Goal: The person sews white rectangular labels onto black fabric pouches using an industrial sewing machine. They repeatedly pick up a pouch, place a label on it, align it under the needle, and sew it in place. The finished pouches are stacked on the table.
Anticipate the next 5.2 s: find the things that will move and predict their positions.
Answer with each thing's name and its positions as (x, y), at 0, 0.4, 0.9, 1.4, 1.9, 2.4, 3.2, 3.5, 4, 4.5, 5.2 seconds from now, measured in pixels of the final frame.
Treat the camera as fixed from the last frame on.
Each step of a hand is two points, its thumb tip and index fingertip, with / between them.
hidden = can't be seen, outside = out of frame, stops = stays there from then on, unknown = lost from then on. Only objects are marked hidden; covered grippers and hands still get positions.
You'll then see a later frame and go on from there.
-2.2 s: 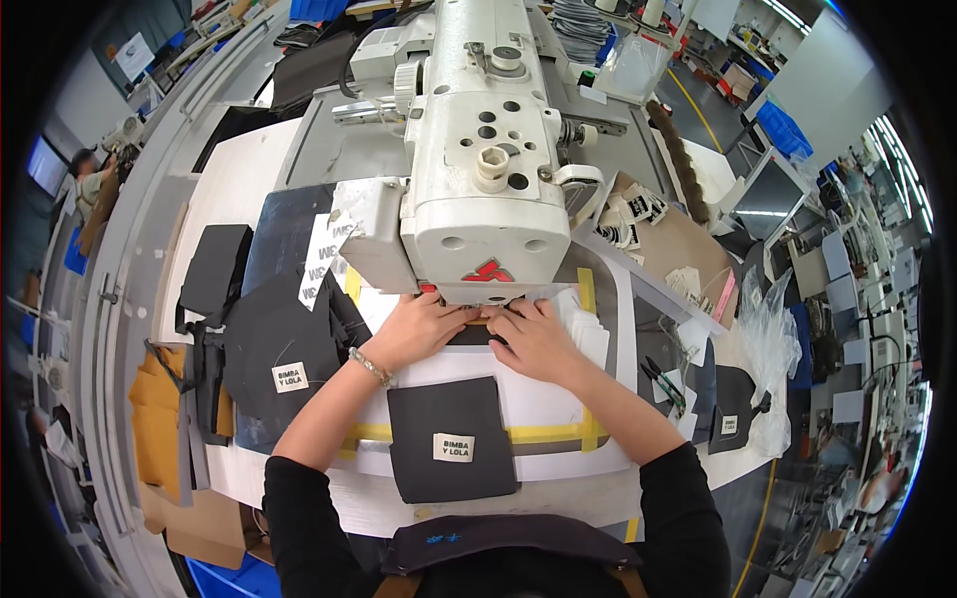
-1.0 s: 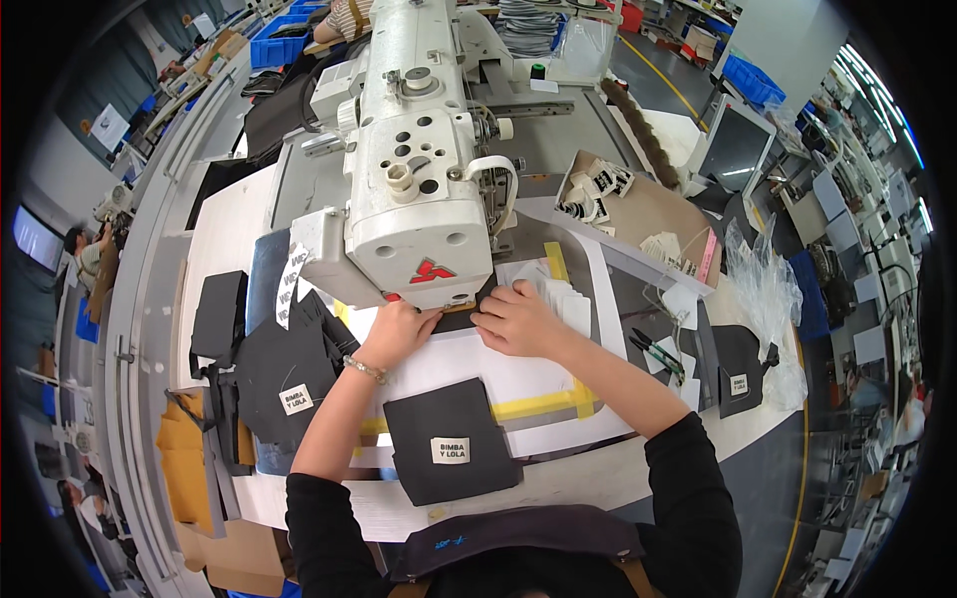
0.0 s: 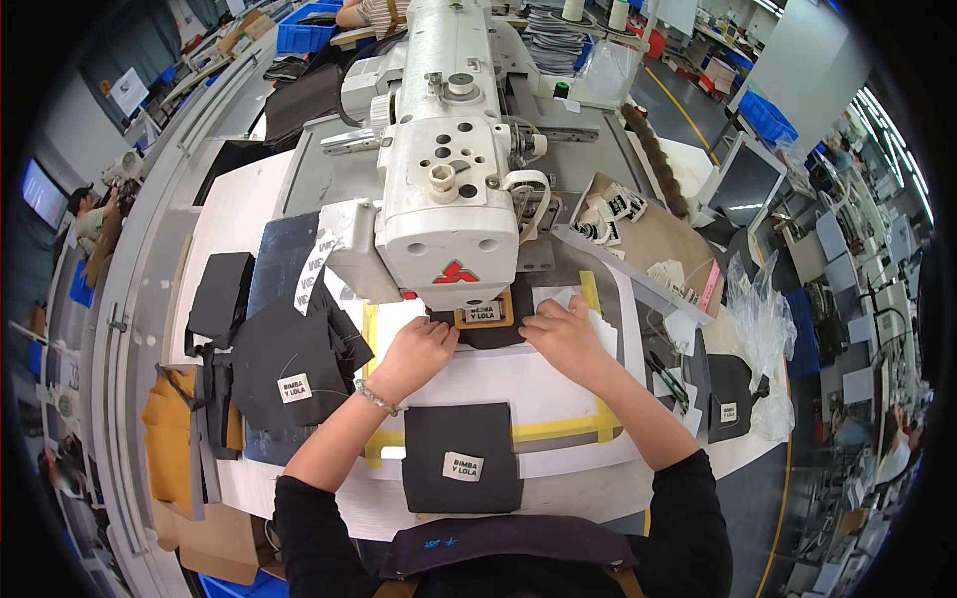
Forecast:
black fabric pouch piece with white label: (481, 323) (476, 323) (470, 367) (468, 367) (424, 398) (426, 401) (430, 405) (425, 383) (303, 345) (289, 367) (289, 367)
green-handled thread snips: (668, 381) (668, 381) (668, 381) (664, 379) (689, 366) (573, 353) (492, 335) (564, 340) (651, 337) (650, 351) hidden
left hand: (447, 345)/(446, 341) (437, 351)/(442, 346) (429, 426)/(441, 412) (417, 418)/(434, 406) (443, 461)/(452, 454) (453, 470)/(466, 459) (427, 440)/(429, 437) (383, 384)/(378, 380) (241, 389)/(244, 383) (266, 417)/(269, 409) (469, 402)/(478, 397)
right hand: (538, 342)/(531, 335) (534, 351)/(530, 349) (538, 412)/(531, 407) (661, 390)/(670, 379) (688, 368)/(696, 368) (592, 370)/(580, 338) (519, 348)/(498, 329) (577, 353)/(568, 324) (652, 341)/(656, 313) (647, 357)/(661, 332) (605, 345)/(611, 333)

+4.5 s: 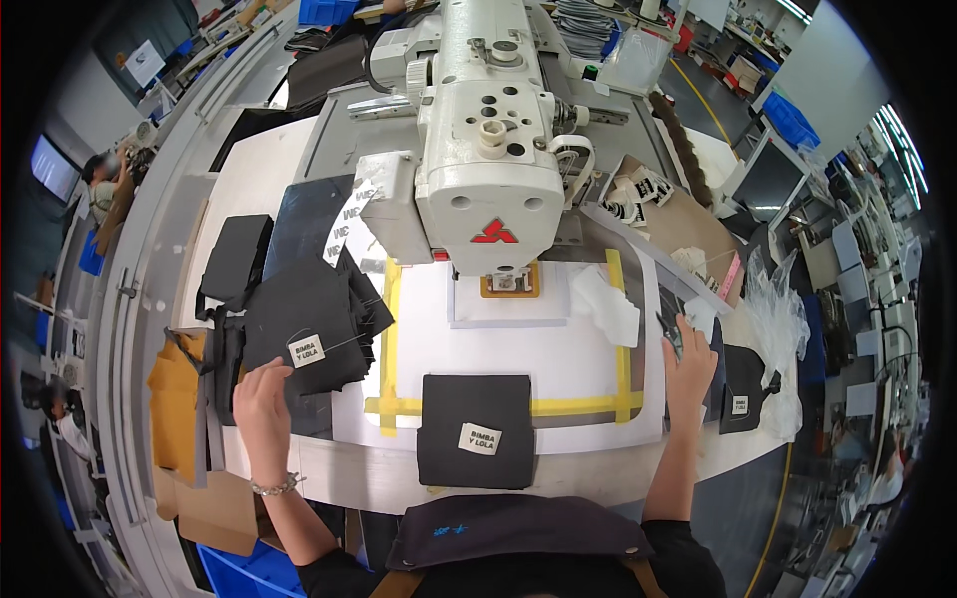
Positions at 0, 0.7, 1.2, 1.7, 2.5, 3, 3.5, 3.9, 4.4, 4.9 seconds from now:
small white adhesive patch: hidden hidden hidden hidden (622, 330) (626, 331) (537, 380) (532, 379) stops
left hand: (278, 380)/(282, 372) (489, 373)/(500, 368) (502, 380)/(505, 374) (508, 387)/(511, 381) (497, 390)/(501, 385) (505, 389)/(511, 377) (521, 378)/(532, 358) (511, 381)/(526, 365) (511, 382)/(524, 368) (508, 390)/(516, 384)
right hand: (666, 341)/(680, 317) (626, 326)/(632, 314) (626, 325)/(633, 319) (626, 323)/(629, 322) (625, 324)/(630, 316) (637, 330)/(639, 330) (548, 376)/(551, 380) (538, 388)/(545, 394) (536, 391)/(550, 396) (536, 396)/(550, 399)

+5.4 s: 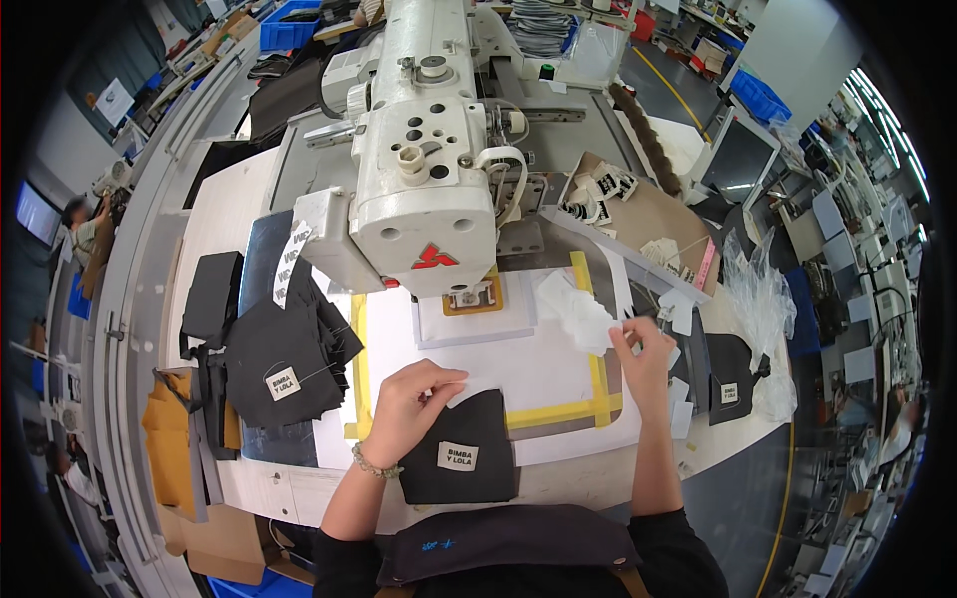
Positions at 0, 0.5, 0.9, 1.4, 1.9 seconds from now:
small white adhesive patch: (468, 392) (479, 376) (487, 330) (473, 303) (472, 300)
white peeled backing paper: (630, 335) (664, 349) stops
left hand: (457, 390)/(461, 378) (478, 375)/(477, 370) (469, 360)/(479, 345) (473, 372)/(482, 331) (478, 371)/(477, 317)
right hand: (608, 337)/(623, 325) (496, 370)/(496, 364) (505, 334)/(501, 330) (502, 343)/(497, 316) (494, 339)/(493, 309)

